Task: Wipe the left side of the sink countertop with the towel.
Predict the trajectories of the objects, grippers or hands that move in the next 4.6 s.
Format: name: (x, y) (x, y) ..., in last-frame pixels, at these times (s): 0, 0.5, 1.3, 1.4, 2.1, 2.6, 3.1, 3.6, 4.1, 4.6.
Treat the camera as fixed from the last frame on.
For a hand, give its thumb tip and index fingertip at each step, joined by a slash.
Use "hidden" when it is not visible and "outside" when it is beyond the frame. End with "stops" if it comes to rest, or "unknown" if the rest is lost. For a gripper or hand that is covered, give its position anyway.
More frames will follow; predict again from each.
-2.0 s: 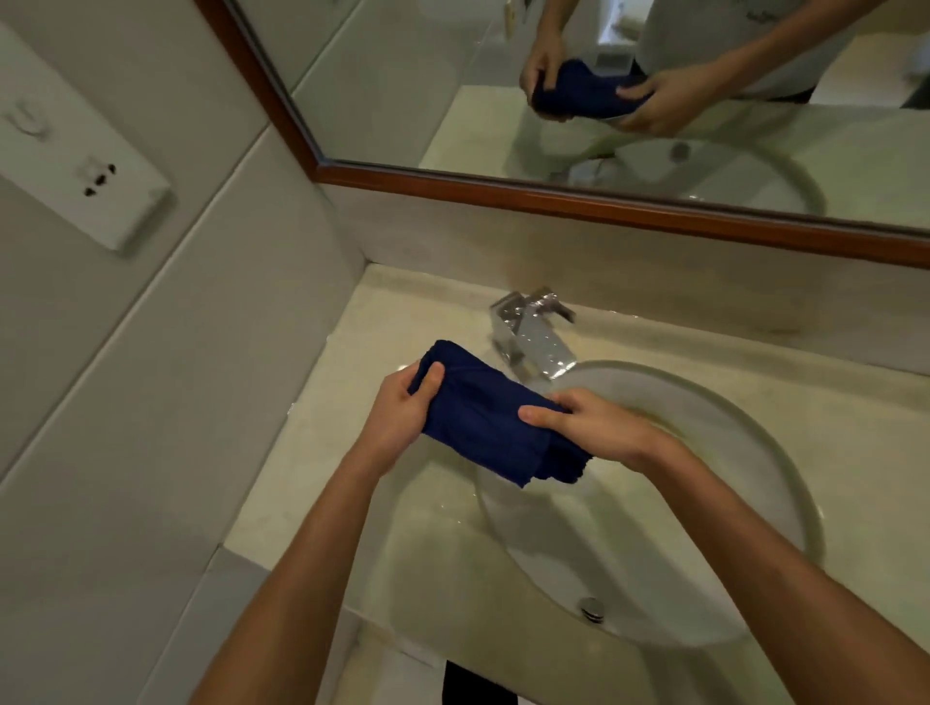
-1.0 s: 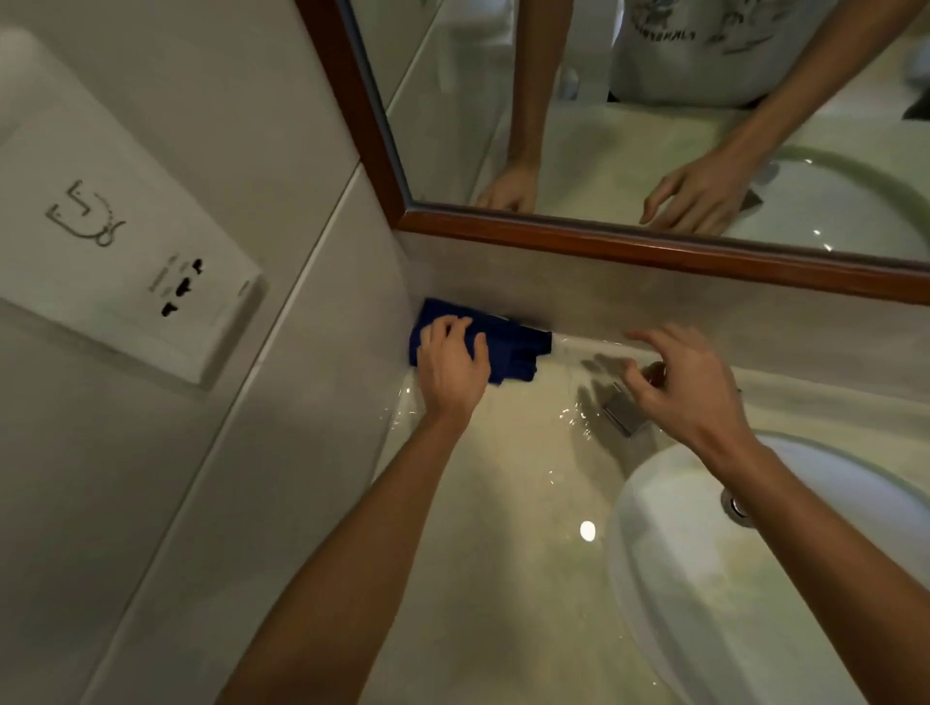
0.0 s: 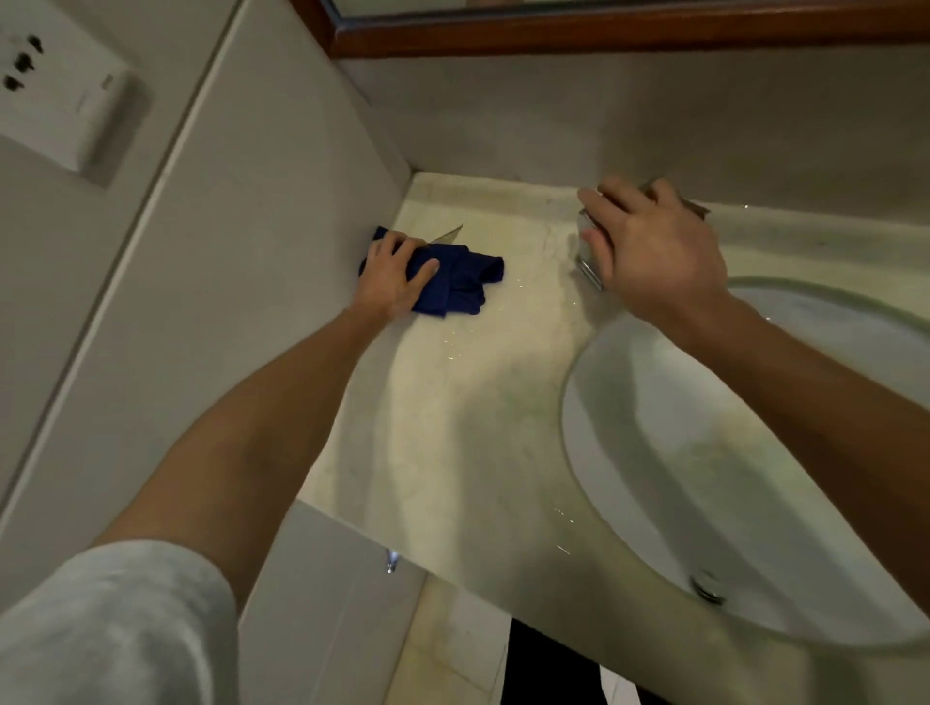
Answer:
dark blue towel: (448, 278) (426, 333) (406, 386) (406, 388) (373, 428) (448, 423) (614, 403) (412, 465) (411, 488) (717, 552)
left hand: (432, 263)/(422, 250) (405, 325)/(397, 309) (387, 390)/(371, 362) (384, 394)/(366, 368) (369, 431)/(353, 389) (472, 425)/(427, 382) (607, 402)/(593, 372) (409, 464)/(392, 418) (423, 490)/(393, 453) (746, 567)/(702, 503)
right hand: (592, 222)/(591, 188) (595, 221)/(599, 200) (594, 225)/(598, 201) (593, 226)/(597, 200) (593, 223)/(599, 197) (595, 225)/(599, 200) (596, 223)/(600, 201) (596, 223)/(596, 209) (593, 227)/(601, 212) (594, 227)/(613, 221)

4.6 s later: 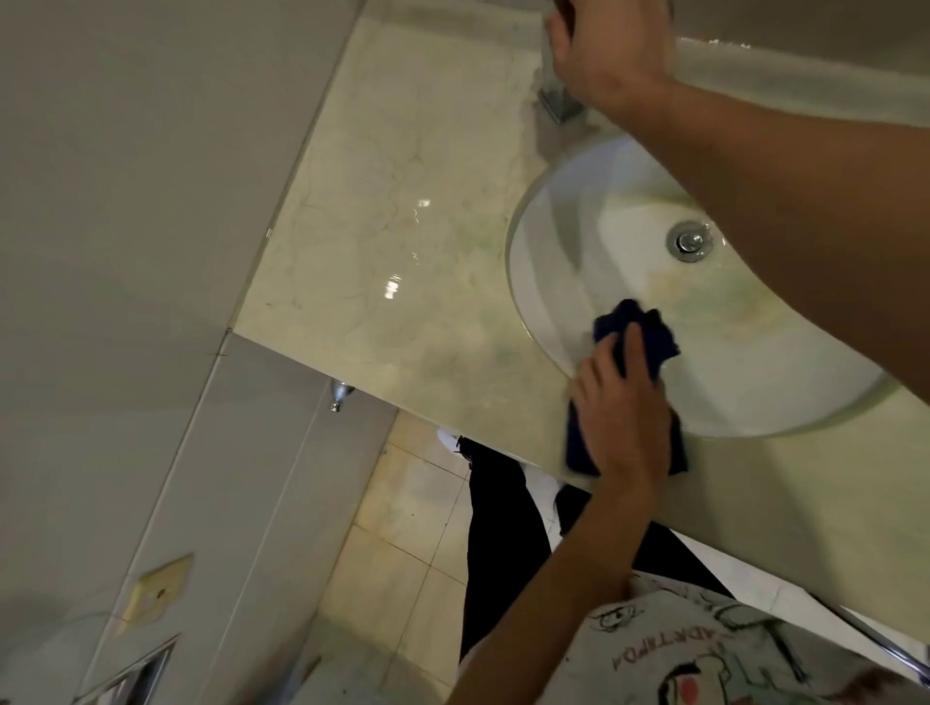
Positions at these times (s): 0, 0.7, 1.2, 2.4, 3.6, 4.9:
dark blue towel: (635, 363) (342, 280) (428, 211) (468, 93) (342, 176) (346, 218)
left hand: (657, 376)/(627, 320) (346, 265)/(321, 249) (424, 177)/(422, 153) (494, 110)/(505, 62) (367, 171)/(337, 135) (357, 202)/(332, 214)
right hand: (554, 8)/(575, 17) (557, 3)/outside outside stops

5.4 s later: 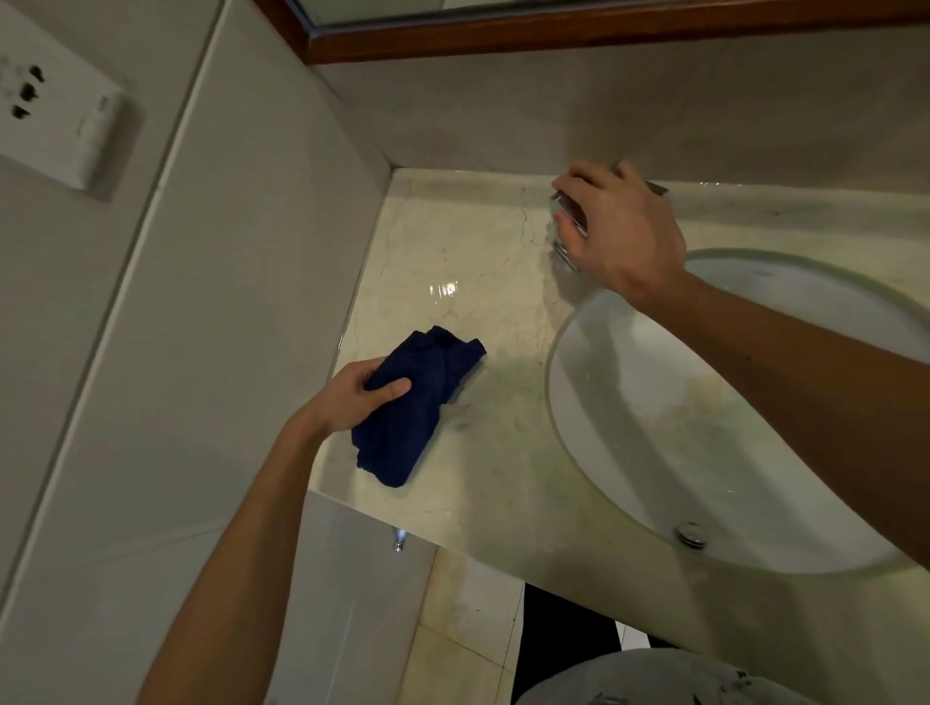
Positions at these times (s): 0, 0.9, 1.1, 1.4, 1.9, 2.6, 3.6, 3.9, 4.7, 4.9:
dark blue towel: (411, 400) (382, 289) (394, 148) (454, 198) (457, 195) (390, 365) (650, 407) (369, 331) (506, 195) (501, 207)
left hand: (410, 383)/(417, 376) (370, 256)/(380, 261) (395, 196)/(374, 184) (430, 235)/(425, 208) (438, 223)/(436, 191) (387, 405)/(367, 385) (620, 405)/(627, 399) (365, 329)/(374, 337) (523, 219)/(518, 179) (514, 235)/(513, 195)

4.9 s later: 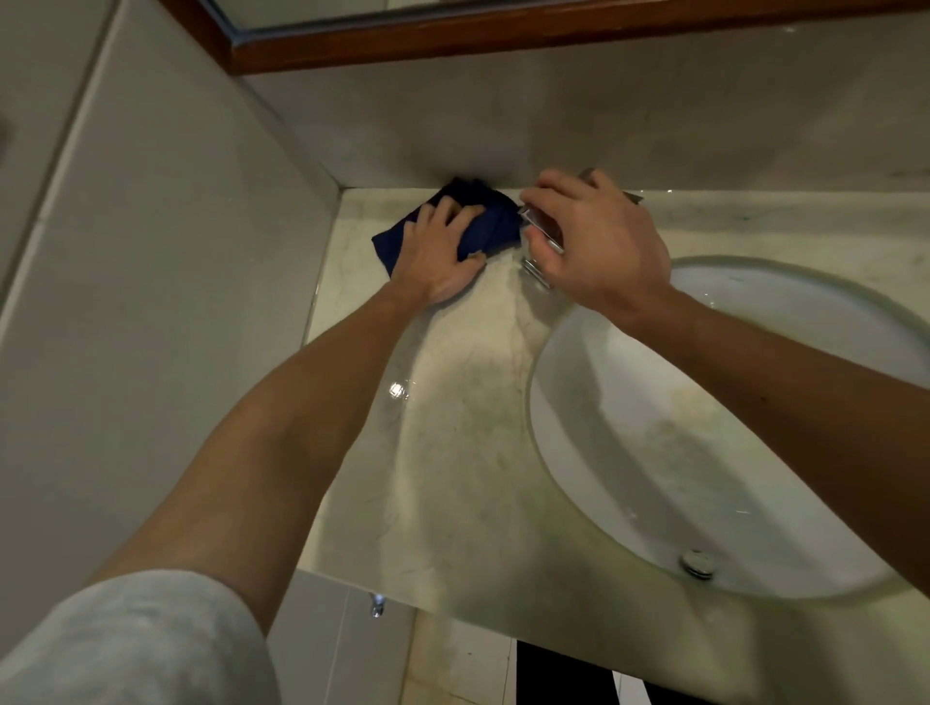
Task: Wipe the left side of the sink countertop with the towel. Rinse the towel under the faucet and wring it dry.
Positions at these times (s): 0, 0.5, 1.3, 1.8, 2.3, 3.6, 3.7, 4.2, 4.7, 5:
dark blue towel: (462, 225) (497, 331) (317, 413) (506, 453) (592, 482) (688, 401) (683, 359) (732, 442) (703, 481) (721, 474)
left hand: (479, 255)/(474, 213) (542, 369)/(517, 327) (329, 401)/(311, 388) (556, 456)/(514, 431) (537, 440)/(565, 424) (726, 440)/(673, 351) (689, 389)/(671, 338) (640, 364)/(681, 360) (650, 405)/(639, 431) (698, 482)/(600, 398)
right hand: (533, 221)/(528, 190) (534, 222)/(529, 196) (536, 222)/(531, 196) (534, 220)/(532, 195) (535, 227)/(533, 196) (636, 354)/(659, 344) (659, 342)/(674, 328) (834, 378)/(731, 411) (764, 461)/(747, 430) (782, 468)/(806, 361)

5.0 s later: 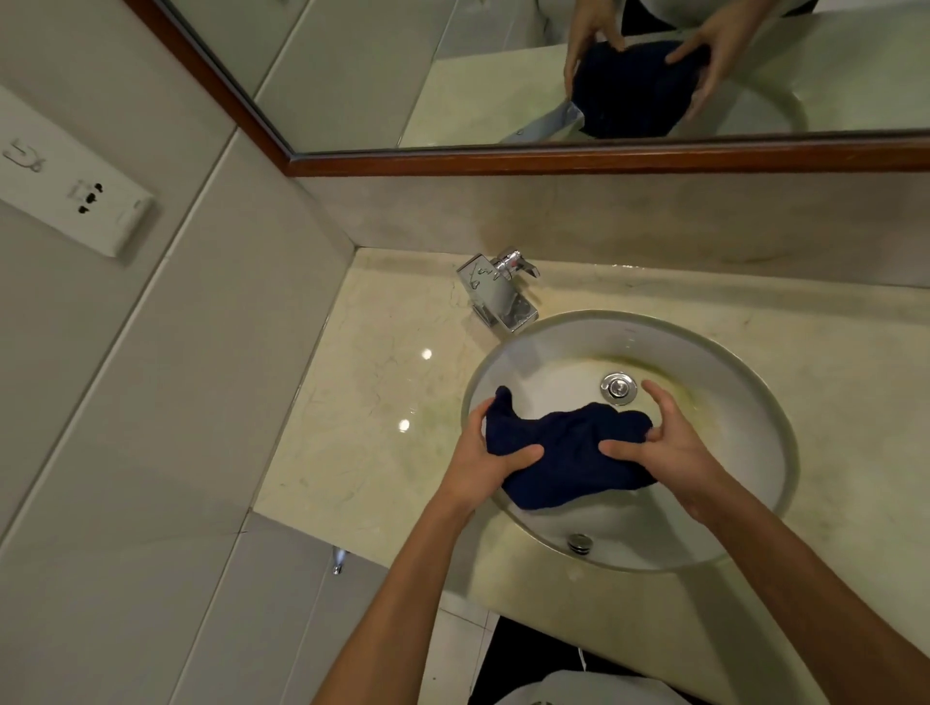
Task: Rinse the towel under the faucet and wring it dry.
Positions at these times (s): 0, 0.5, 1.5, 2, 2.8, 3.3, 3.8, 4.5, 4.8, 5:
dark blue towel: (567, 454) (572, 443) (539, 370) (546, 369) (547, 383) (554, 372) (544, 367) (551, 373) (588, 404) (586, 424)
left hand: (544, 453)/(497, 399) (530, 450)/(516, 431) (543, 349)/(526, 357) (557, 350)/(543, 351) (552, 421)/(535, 390) (565, 390)/(543, 358) (557, 374)/(545, 371) (556, 385)/(554, 364) (583, 360)/(589, 361) (579, 370)/(602, 363)
right hand: (600, 448)/(635, 382) (612, 446)/(608, 416) (528, 265)/(529, 254) (545, 259)/(560, 253) (546, 351)/(541, 359) (535, 376)/(548, 362) (555, 302)/(557, 265) (569, 301)/(559, 283) (589, 357)/(537, 396) (601, 416)/(546, 441)

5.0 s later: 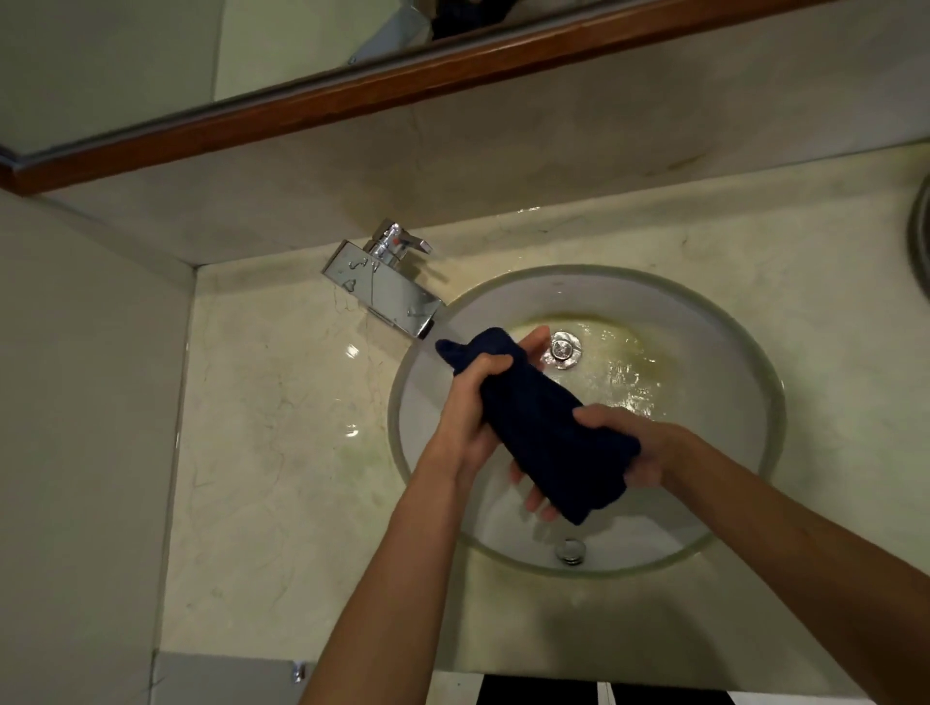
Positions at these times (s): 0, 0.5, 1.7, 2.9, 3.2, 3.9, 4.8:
dark blue towel: (545, 426) (544, 414) (564, 409) (605, 406) (571, 373) (553, 396) (583, 367)
left hand: (518, 359)/(542, 341) (543, 353)/(538, 373) (542, 282)/(551, 334) (597, 302)/(610, 267) (588, 312)/(590, 322) (556, 357)/(554, 357) (542, 357)/(575, 367)
right hand: (562, 419)/(504, 460) (534, 463)/(553, 451) (559, 416)/(533, 434) (639, 484)/(588, 469) (537, 412)/(560, 422) (534, 410)/(546, 404) (585, 400)/(573, 406)

